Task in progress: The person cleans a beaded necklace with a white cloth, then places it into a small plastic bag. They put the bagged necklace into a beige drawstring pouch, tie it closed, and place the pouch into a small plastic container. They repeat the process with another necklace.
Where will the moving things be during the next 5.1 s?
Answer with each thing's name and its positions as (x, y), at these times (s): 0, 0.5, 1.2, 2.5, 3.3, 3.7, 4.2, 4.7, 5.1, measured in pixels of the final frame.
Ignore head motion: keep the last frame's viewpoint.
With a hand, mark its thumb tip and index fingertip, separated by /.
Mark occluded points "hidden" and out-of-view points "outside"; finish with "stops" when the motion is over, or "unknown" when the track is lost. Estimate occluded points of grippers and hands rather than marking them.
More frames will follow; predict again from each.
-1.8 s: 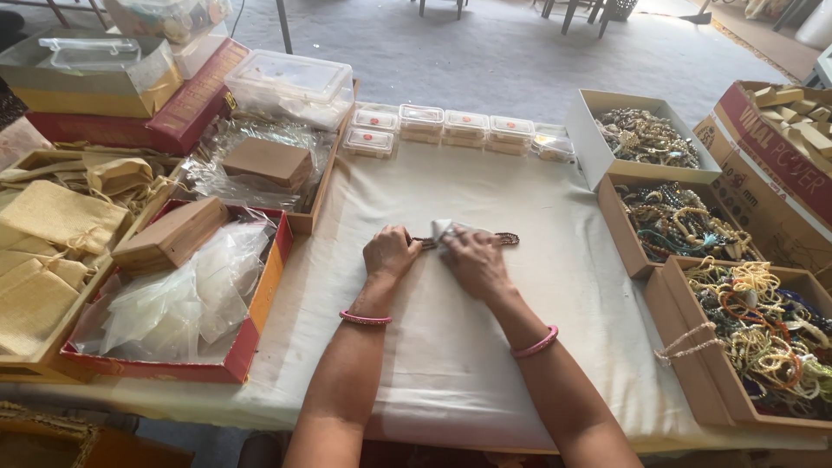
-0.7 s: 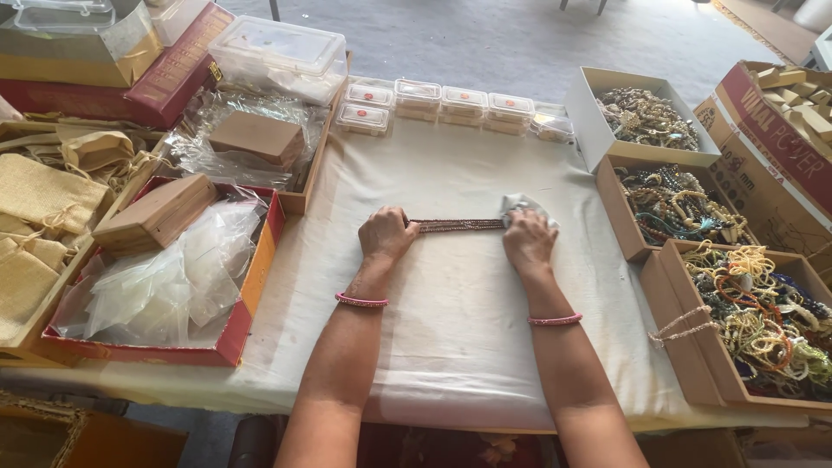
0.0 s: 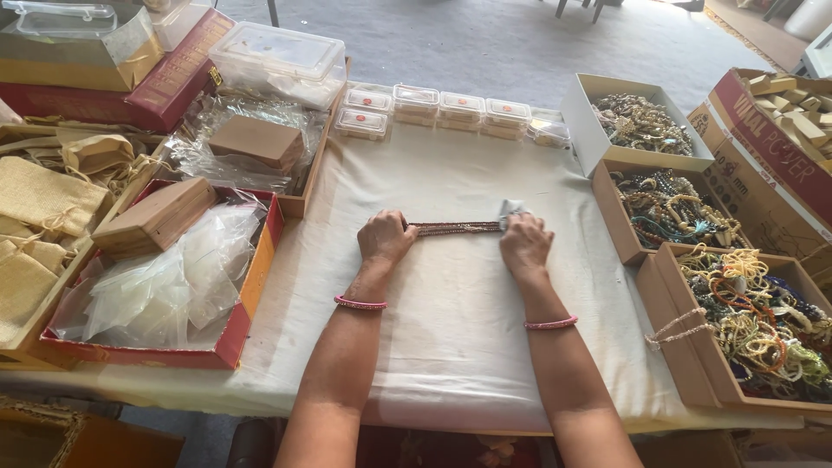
dark brown beaded necklace: (458, 227) (489, 228) (490, 228) (454, 223) (471, 223) (535, 183) (485, 268) (451, 247) (429, 240)
white cleaning cloth: (514, 212) (445, 216) (435, 208) (500, 191) (544, 206) (579, 213) (536, 180) (487, 231) (441, 220)
left hand: (416, 229)/(403, 227) (414, 227)/(403, 227) (412, 227)/(403, 228) (412, 227)/(401, 226) (427, 215)/(418, 217) (557, 139)/(544, 151) (445, 264)/(438, 263) (407, 238)/(409, 234) (397, 231)/(398, 229)
right hand: (512, 224)/(509, 224) (444, 238)/(435, 223) (453, 234)/(442, 221) (508, 211)/(502, 202) (548, 220)/(547, 210) (575, 226)/(585, 212) (533, 211)/(531, 198) (499, 238)/(493, 231) (469, 234)/(456, 221)

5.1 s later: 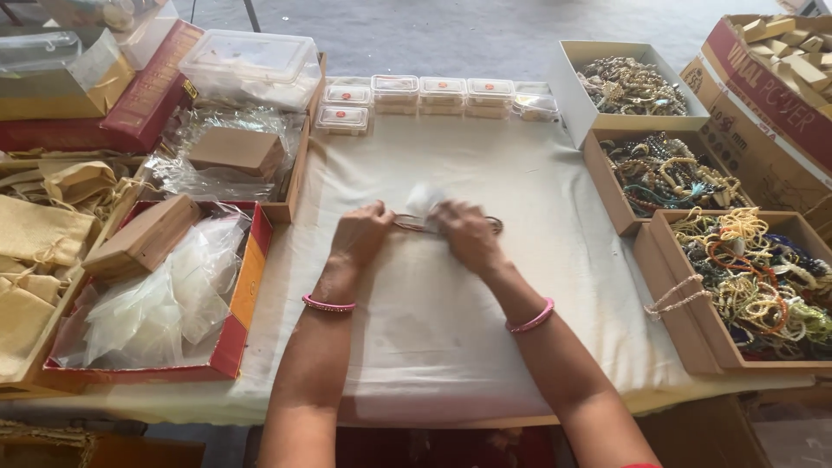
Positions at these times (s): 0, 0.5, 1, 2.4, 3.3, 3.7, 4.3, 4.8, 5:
dark brown beaded necklace: (419, 225) (442, 216) (439, 222) (438, 221) (447, 219) (433, 225) (431, 233) (434, 239) (435, 226)
white cleaning cloth: (428, 204) (509, 178) (487, 192) (477, 190) (501, 188) (423, 202) (427, 211) (415, 216) (431, 202)
left hand: (386, 219)/(386, 216) (396, 229)/(391, 228) (394, 237)/(390, 230) (397, 234)/(395, 234) (407, 232)/(402, 230) (412, 236)/(410, 232) (416, 239)/(407, 235) (417, 242)/(414, 238) (408, 231)/(396, 231)
right hand: (457, 215)/(443, 203) (518, 195)/(512, 186) (490, 215)/(478, 207) (490, 212)/(480, 207) (517, 203)/(508, 196) (458, 222)/(452, 214) (464, 220)/(450, 216) (457, 219)/(443, 209) (480, 215)/(464, 208)

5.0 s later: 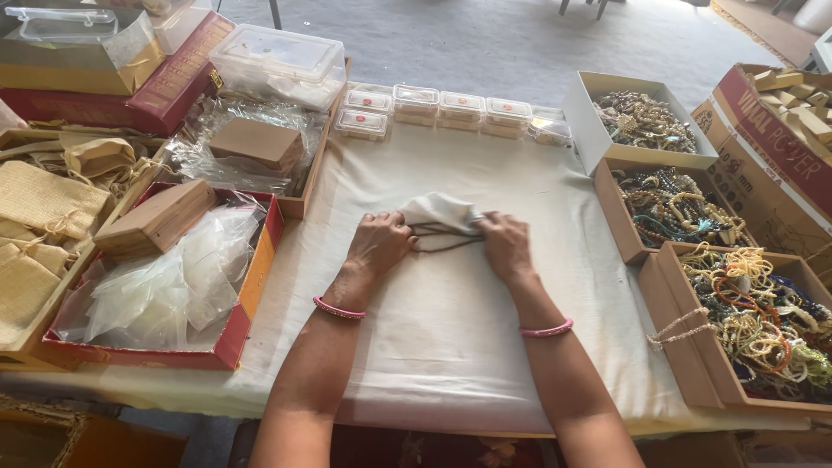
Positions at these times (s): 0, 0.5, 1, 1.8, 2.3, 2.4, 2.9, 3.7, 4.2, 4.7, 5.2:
dark brown beaded necklace: (442, 237) (499, 230) (461, 231) (473, 231) (477, 230) (466, 233) (445, 245) (429, 210) (438, 236) (429, 222) (440, 245)
white cleaning cloth: (441, 212) (421, 218) (541, 198) (548, 220) stops
left hand: (415, 239)/(403, 238) (418, 240)/(414, 238) (416, 246)/(411, 238) (429, 264)/(428, 249) (435, 254)/(431, 247) (441, 243)/(442, 245) (443, 220)/(439, 213) (428, 229)/(433, 200) (437, 226)/(440, 233) (430, 234)/(431, 215) (436, 249)/(443, 237)
right hand: (487, 229)/(472, 221) (461, 233)/(446, 220) (540, 214)/(551, 201) (442, 254)/(430, 224) (443, 249)/(447, 231) (450, 238)/(455, 227) (436, 245)/(434, 236) (435, 245)/(434, 232) (450, 232)/(462, 227) (440, 248)/(439, 239) (448, 248)/(437, 219)

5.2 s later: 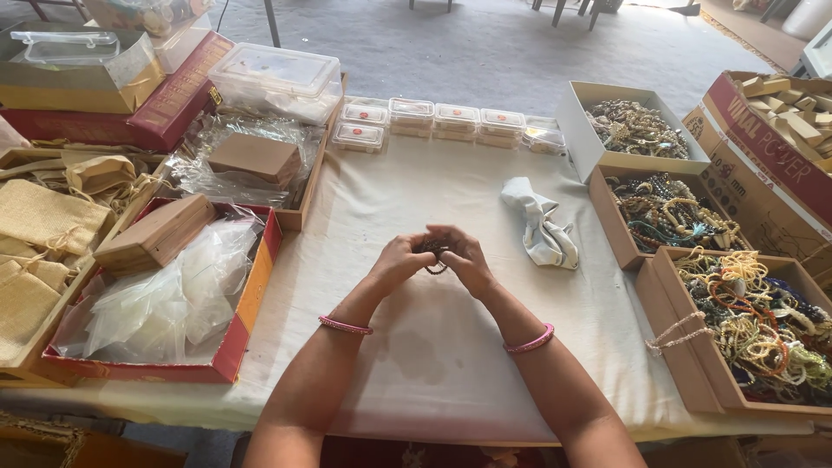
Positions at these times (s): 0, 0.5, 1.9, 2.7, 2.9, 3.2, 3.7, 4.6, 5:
dark brown beaded necklace: (435, 254) (430, 246) (451, 244) (452, 247) (453, 246) (452, 245) (453, 244) (460, 242) (460, 240)
small clear plastic bag: hidden hidden hidden hidden hidden (194, 170) (191, 155) (370, 238) (365, 238)
brown rectangular block: (254, 159) (254, 159) (254, 159) (254, 159) (254, 159) (259, 154) (275, 155) stops
left hand: (431, 258)/(438, 246) (425, 249)/(425, 246) (438, 246)/(433, 219) (255, 169)/(255, 172) (259, 177)/(258, 179) (249, 161)/(249, 160) (229, 126)/(224, 121) (431, 251)/(424, 210) (428, 249)/(417, 239)
right hand: (443, 256)/(431, 228) (436, 249)/(430, 236) (473, 221)/(442, 229) (476, 224)/(447, 231) (476, 223)/(448, 231) (475, 221)/(448, 229) (478, 220)/(451, 227) (485, 220)/(460, 225) (482, 217)/(459, 223)

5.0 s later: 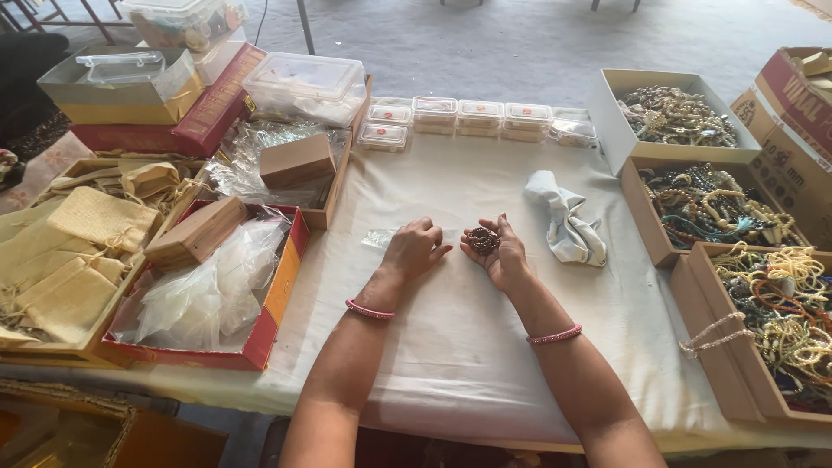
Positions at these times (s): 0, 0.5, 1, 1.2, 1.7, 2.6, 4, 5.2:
dark brown beaded necklace: (482, 239) (484, 239) (476, 236) (475, 237) (468, 240) (425, 231) (421, 215) (436, 240)
small clear plastic bag: (387, 238) (393, 234) (393, 236) (392, 240) (398, 239) (418, 233) (456, 217) (452, 213)
left hand: (450, 248)/(439, 239) (446, 239)/(440, 241) (448, 233)/(443, 231) (446, 227)/(445, 228) (441, 230)/(442, 217) (408, 209)/(418, 189) (413, 201)/(423, 198) (439, 224)/(440, 218)
right hand: (506, 216)/(482, 222) (504, 214)/(483, 222) (499, 209)/(474, 216) (496, 213)/(475, 221) (493, 214)/(469, 221) (427, 239)/(433, 215) (485, 202)/(489, 196) (498, 207)/(489, 201)

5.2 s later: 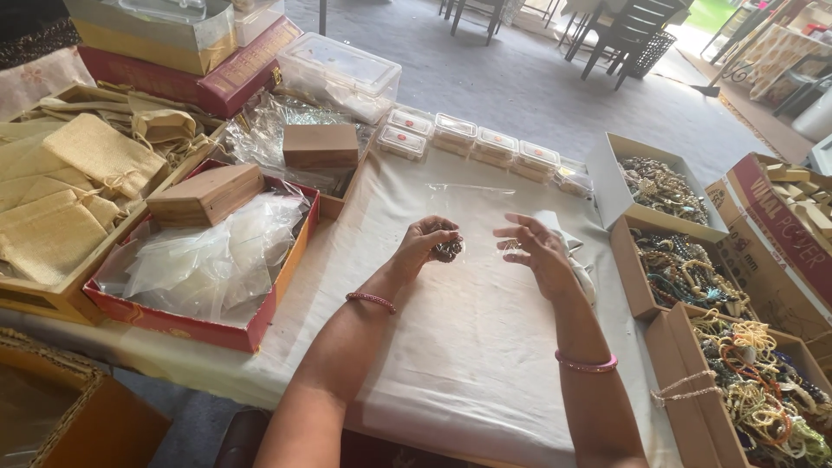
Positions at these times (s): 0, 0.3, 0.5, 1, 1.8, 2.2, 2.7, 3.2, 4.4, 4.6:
dark brown beaded necklace: (447, 247) (445, 254) (448, 260) (457, 250) (496, 268) (497, 270) (487, 268) (482, 267) (473, 265) (467, 262)
small clear plastic bag: (468, 225) (478, 232) (477, 235) (485, 250) (508, 260) (503, 267) (492, 243) (490, 247) (472, 252) (469, 250)
left hand: (454, 232)/(455, 227) (458, 234)/(456, 235) (459, 237)/(460, 238) (449, 233)/(459, 230) (484, 274)/(474, 247) (498, 270)/(491, 259) (486, 256)/(484, 248) (482, 255)/(482, 247) (475, 259)/(474, 244) (465, 247)/(466, 246)
right hand: (520, 227)/(508, 220) (509, 239)/(504, 238) (504, 250)/(498, 243) (523, 249)/(520, 246) (546, 237)/(552, 237) (525, 238)/(546, 229) (498, 253)/(493, 253) (499, 253)/(495, 245) (489, 254)/(486, 254) (480, 268)/(491, 234)

